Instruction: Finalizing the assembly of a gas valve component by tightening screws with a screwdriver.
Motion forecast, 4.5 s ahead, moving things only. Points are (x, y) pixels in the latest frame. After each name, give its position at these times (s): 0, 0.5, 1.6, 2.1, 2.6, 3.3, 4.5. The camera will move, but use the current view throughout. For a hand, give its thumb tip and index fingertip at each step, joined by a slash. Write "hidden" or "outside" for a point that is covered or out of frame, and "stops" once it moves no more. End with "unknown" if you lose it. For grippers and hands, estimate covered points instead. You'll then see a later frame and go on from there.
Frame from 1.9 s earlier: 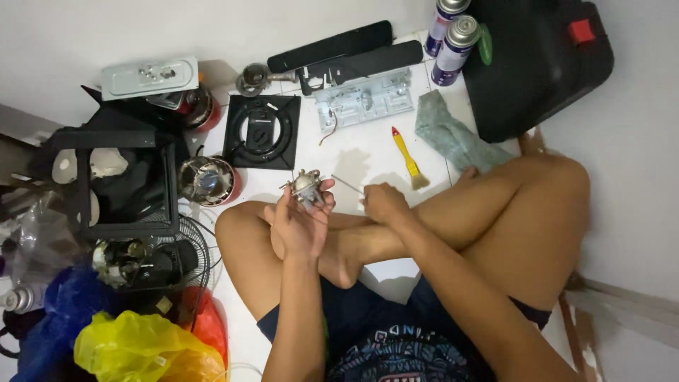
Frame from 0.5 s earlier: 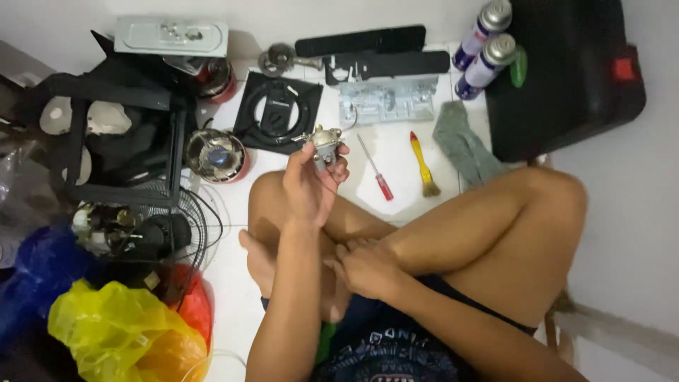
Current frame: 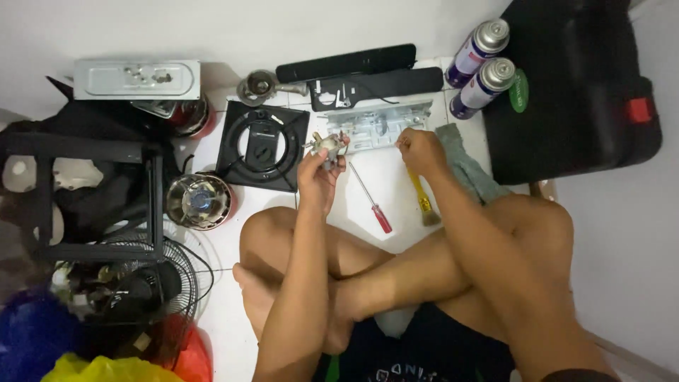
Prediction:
silver metal gas valve: (327, 150) (337, 136) (364, 160) (367, 159) (368, 162) stops
left hand: (327, 146)/(332, 146) (330, 132)/(342, 133) (370, 172)/(371, 163) (375, 170)/(371, 165) (385, 174)/(376, 165) (365, 159)/(375, 165) (379, 177)/(377, 170)
right hand: (402, 145)/(402, 145) (384, 137)/(386, 139) (383, 182)/(383, 185) (383, 181)/(385, 181) (392, 174)/(392, 168) (382, 184)/(379, 177) (387, 175)/(387, 169)

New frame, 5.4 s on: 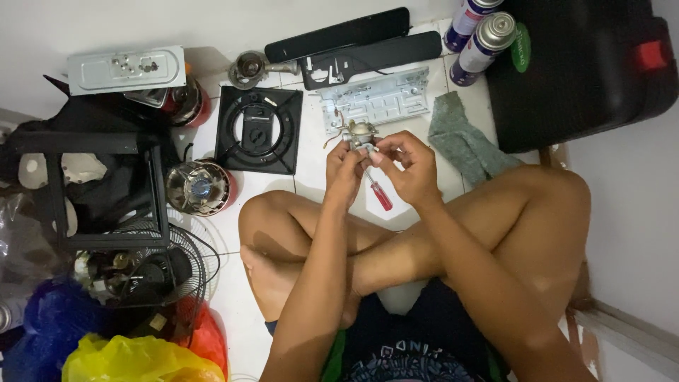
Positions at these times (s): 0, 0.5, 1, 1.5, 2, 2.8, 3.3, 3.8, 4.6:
silver metal gas valve: (361, 137) (354, 136) (354, 136) (354, 136) (344, 136) (328, 122) (329, 125) (339, 143) (353, 147)
small silver metal bracket: (367, 150) (359, 148) (356, 148) (356, 147) (351, 147) (335, 134) (337, 137) (345, 150) (354, 154)
left hand: (367, 147)/(366, 144) (355, 149)/(351, 153) (350, 143)/(349, 153) (354, 140)/(352, 153) (347, 136)/(345, 147) (333, 126)/(336, 134) (334, 129)/(337, 136) (343, 141)/(343, 149) (352, 143)/(357, 150)
right hand: (375, 153)/(378, 145) (367, 156)/(365, 149) (362, 154)/(360, 154) (364, 154)/(360, 155) (365, 157)/(367, 145) (374, 105)/(375, 106) (372, 106)/(373, 107) (382, 152)/(383, 148) (370, 147)/(365, 148)

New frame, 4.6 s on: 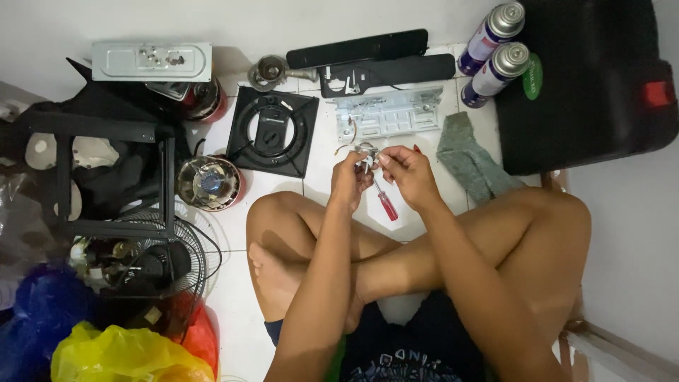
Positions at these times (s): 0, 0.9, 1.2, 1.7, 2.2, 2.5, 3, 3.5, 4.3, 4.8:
right hand: (383, 158)/(379, 158) (396, 150)/(394, 150) (400, 153)/(395, 156) (374, 173)/(370, 164) (365, 182)/(362, 174) (367, 177)/(366, 174) (387, 154)/(384, 153) (387, 150)/(387, 154) (383, 151)/(385, 158) (379, 156)/(376, 157)

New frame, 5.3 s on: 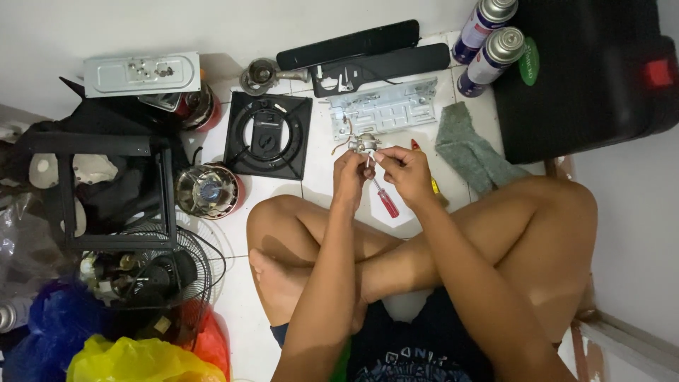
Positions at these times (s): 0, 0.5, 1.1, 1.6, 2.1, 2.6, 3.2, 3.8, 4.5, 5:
silver metal gas valve: (365, 145) (365, 143) (354, 150) (346, 147) (349, 146) (346, 149) (344, 150) (346, 151) (340, 148) (339, 148)
small silver metal bracket: (369, 157) (369, 156) (357, 157) (351, 153) (357, 156) (353, 154) (351, 156) (352, 156) (348, 155) (346, 155)
left hand: (367, 155)/(365, 160) (368, 151)/(366, 160) (354, 151)/(354, 157) (347, 146)/(349, 153) (350, 147)/(356, 152) (346, 147)/(355, 156) (344, 147)/(353, 155) (346, 150)/(354, 157) (343, 145)/(348, 154) (342, 144)/(347, 153)
right hand: (377, 157)/(373, 156) (377, 154)/(375, 153) (387, 167)/(385, 163) (379, 155)/(379, 153) (356, 168)/(357, 166) (358, 168)/(352, 167) (351, 173)/(347, 174) stops

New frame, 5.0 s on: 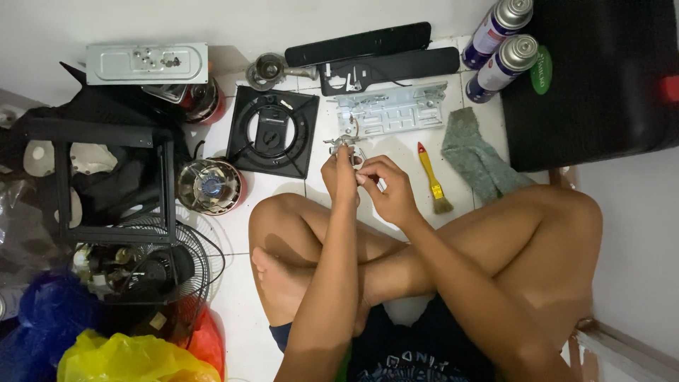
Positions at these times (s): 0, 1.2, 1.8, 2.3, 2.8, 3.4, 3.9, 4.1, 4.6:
red-handled screwdriver: hidden hidden (380, 181) (441, 171) (421, 184) (421, 186) (412, 191) (413, 191) (429, 183)
right hand: (359, 176)/(357, 175) (366, 176)/(364, 168) (388, 197)/(396, 202) (458, 165)/(459, 160) (446, 186)/(442, 178) (444, 189)/(442, 180) (419, 196)/(430, 184) (420, 196)/(432, 184) (440, 187)/(450, 178)

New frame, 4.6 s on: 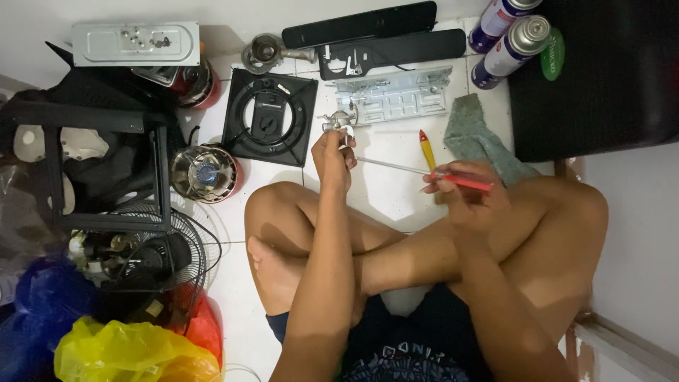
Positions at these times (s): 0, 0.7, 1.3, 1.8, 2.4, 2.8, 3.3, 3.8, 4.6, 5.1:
silver metal gas valve: (341, 123) (366, 132) (368, 133) (370, 134) (370, 136) (369, 137) (373, 140) stops
red-handled screwdriver: (429, 173) (442, 158) (442, 157) (439, 148) (420, 129) (420, 128) (429, 138) (427, 138) (431, 147) (431, 144)
small silver metal bracket: (347, 135) (373, 141) (374, 142) (376, 143) hidden hidden hidden hidden hidden hidden
left hand: (345, 129)/(345, 137) (371, 138)/(371, 144) (373, 140)/(373, 145) (375, 139)/(374, 147) (372, 139)/(373, 149) stops
right hand: (439, 177)/(450, 169) (456, 165)/(473, 154) (452, 162)/(467, 152) (435, 153)/(480, 128) (421, 130)/(438, 106) (428, 120)/(435, 104) (423, 127)/(443, 122) (439, 137)/(442, 127) (435, 148)/(445, 131) (437, 155)/(450, 128)

